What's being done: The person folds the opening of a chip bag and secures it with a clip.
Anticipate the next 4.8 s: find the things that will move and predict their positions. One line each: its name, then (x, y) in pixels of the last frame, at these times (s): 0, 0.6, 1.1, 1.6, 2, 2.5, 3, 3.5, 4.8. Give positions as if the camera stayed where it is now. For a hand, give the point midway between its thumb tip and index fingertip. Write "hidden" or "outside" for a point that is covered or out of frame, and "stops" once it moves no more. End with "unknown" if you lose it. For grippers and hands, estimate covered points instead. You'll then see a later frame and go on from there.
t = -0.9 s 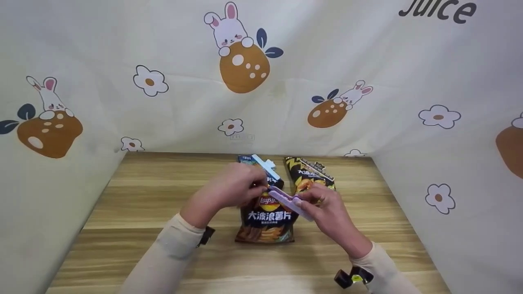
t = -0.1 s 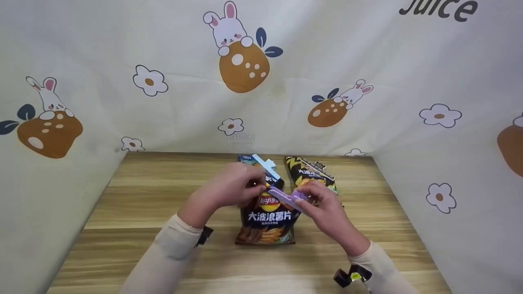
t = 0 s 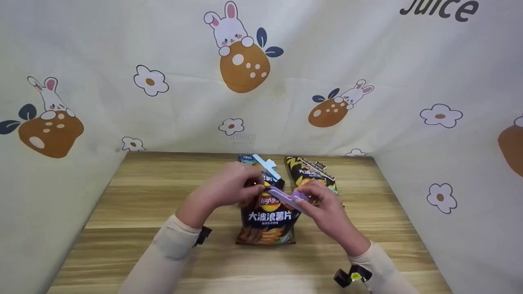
lilac bag clip: (289, 200) (290, 200) (289, 200) (280, 196) (280, 196) (280, 196) (281, 195) (281, 195) (279, 180)
left hand: (260, 192) (253, 186) (253, 186) (254, 186) (254, 184) (255, 183) (256, 186) (259, 217) (257, 225)
right hand: (290, 200) (291, 200) (289, 200) (281, 195) (280, 193) (279, 193) (279, 192) (279, 191) (280, 177)

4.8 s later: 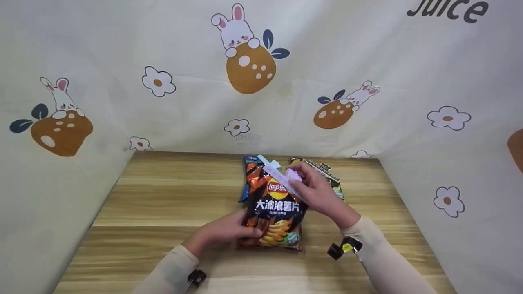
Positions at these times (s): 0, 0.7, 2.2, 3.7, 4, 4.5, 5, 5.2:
black and orange Lay's chip bag: (275, 210) (267, 193) (235, 169) (202, 153) (202, 152) (201, 159) (203, 169) (203, 172)
lilac bag clip: (284, 181) (275, 164) (247, 144) (213, 129) (213, 129) (211, 136) (212, 147) (212, 149)
left hand: (261, 225) (255, 211) (220, 187) (183, 172) (183, 171) (184, 176) (189, 187) (188, 188)
right hand: (285, 178) (275, 160) (249, 143) (220, 135) (222, 137) (220, 148) (221, 159) (220, 162)

